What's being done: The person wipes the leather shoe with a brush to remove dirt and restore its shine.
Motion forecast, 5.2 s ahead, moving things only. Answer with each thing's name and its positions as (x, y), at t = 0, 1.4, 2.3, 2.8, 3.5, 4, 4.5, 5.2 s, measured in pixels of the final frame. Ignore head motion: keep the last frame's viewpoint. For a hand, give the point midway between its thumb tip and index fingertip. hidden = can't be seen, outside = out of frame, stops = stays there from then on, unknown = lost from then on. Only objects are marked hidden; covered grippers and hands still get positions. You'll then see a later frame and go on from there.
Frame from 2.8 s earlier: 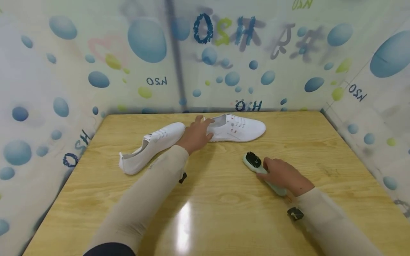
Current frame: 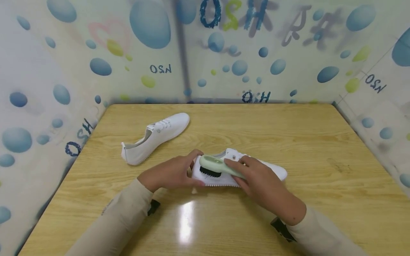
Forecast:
light green shoe brush: (222, 168) (219, 166) (217, 170) (225, 171) (229, 173) (217, 173) (230, 173) (226, 170)
right hand: (225, 171) (221, 169) (221, 173) (227, 174) (231, 175) (220, 177) (233, 175) (229, 174)

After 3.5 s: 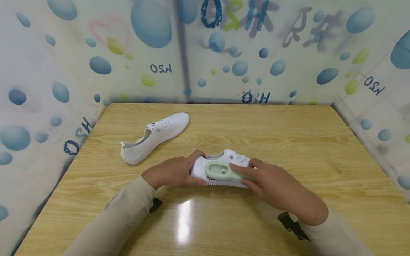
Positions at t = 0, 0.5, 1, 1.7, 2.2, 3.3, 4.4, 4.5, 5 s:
light green shoe brush: (229, 173) (217, 173) (230, 173) (226, 170) (225, 169) (233, 169) (235, 167) (239, 167) (236, 167)
right hand: (231, 175) (219, 177) (233, 176) (229, 174) (229, 171) (235, 171) (237, 169) stops

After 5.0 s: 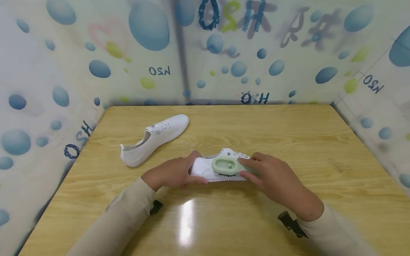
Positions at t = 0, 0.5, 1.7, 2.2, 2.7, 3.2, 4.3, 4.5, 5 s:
white leather shoe: (231, 161) (224, 165) (226, 162) (226, 163) (223, 166) (228, 161) (223, 167) stops
light green shoe brush: (235, 168) (244, 168) (238, 168) (236, 167) (243, 166) (232, 168) (246, 167) (243, 167) (240, 167)

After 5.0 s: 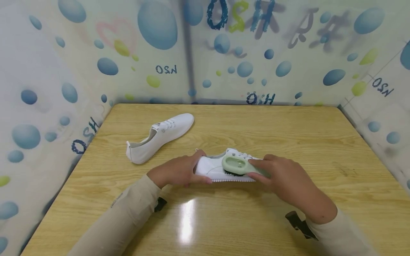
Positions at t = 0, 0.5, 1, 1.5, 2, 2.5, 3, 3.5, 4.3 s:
left hand: (206, 172) (206, 172) (205, 172) (205, 172) (205, 171) (205, 172) (206, 172) (206, 172) (196, 174)

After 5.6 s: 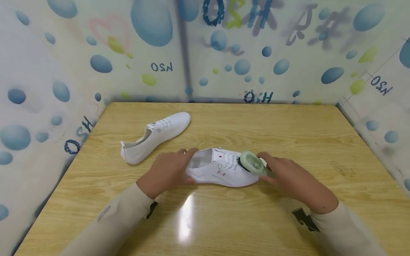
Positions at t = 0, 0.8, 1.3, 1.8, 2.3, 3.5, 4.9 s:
light green shoe brush: (259, 167) (264, 162) (261, 178) (257, 175) (266, 167) (256, 171) (264, 164)

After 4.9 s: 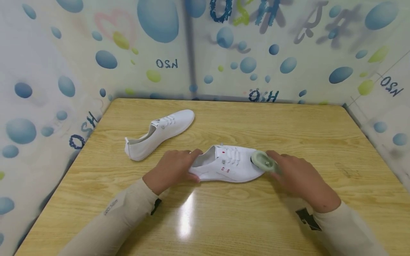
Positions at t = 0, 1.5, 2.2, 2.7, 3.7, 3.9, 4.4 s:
white leather shoe: (229, 165) (229, 164) (229, 161) (229, 164) (226, 165) (224, 167) (222, 172)
light green shoe brush: (269, 164) (265, 172) (270, 150) (267, 149) (261, 156) (260, 158) (261, 163)
left hand: (197, 169) (196, 168) (194, 163) (192, 161) (191, 170) (194, 163) (189, 160)
right hand: (264, 165) (261, 173) (267, 149) (266, 148) (257, 155) (256, 157) (257, 162)

